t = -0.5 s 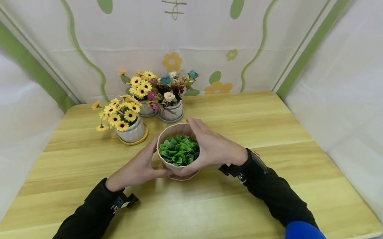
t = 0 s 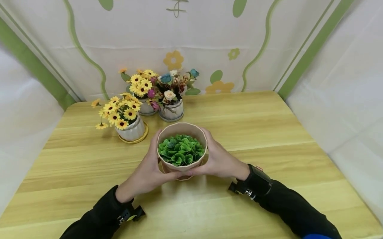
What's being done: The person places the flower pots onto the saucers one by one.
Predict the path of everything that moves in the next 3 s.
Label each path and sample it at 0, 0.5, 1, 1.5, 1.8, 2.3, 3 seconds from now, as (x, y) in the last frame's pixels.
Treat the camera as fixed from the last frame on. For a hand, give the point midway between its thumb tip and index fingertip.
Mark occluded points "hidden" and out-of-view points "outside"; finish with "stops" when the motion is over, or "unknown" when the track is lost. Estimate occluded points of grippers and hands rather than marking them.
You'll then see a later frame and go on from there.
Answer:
pink pot with green plant: (182, 149) (182, 147) (185, 138) (188, 128) (190, 122) (192, 114) hidden
pink saucer: (183, 175) (183, 174) (185, 164) (188, 153) (189, 144) (191, 135) hidden
left hand: (173, 150) (175, 147) (178, 137) (181, 126) (182, 120) (183, 112) unknown
right hand: (190, 150) (188, 147) (191, 138) (190, 128) (186, 121) (188, 113) unknown

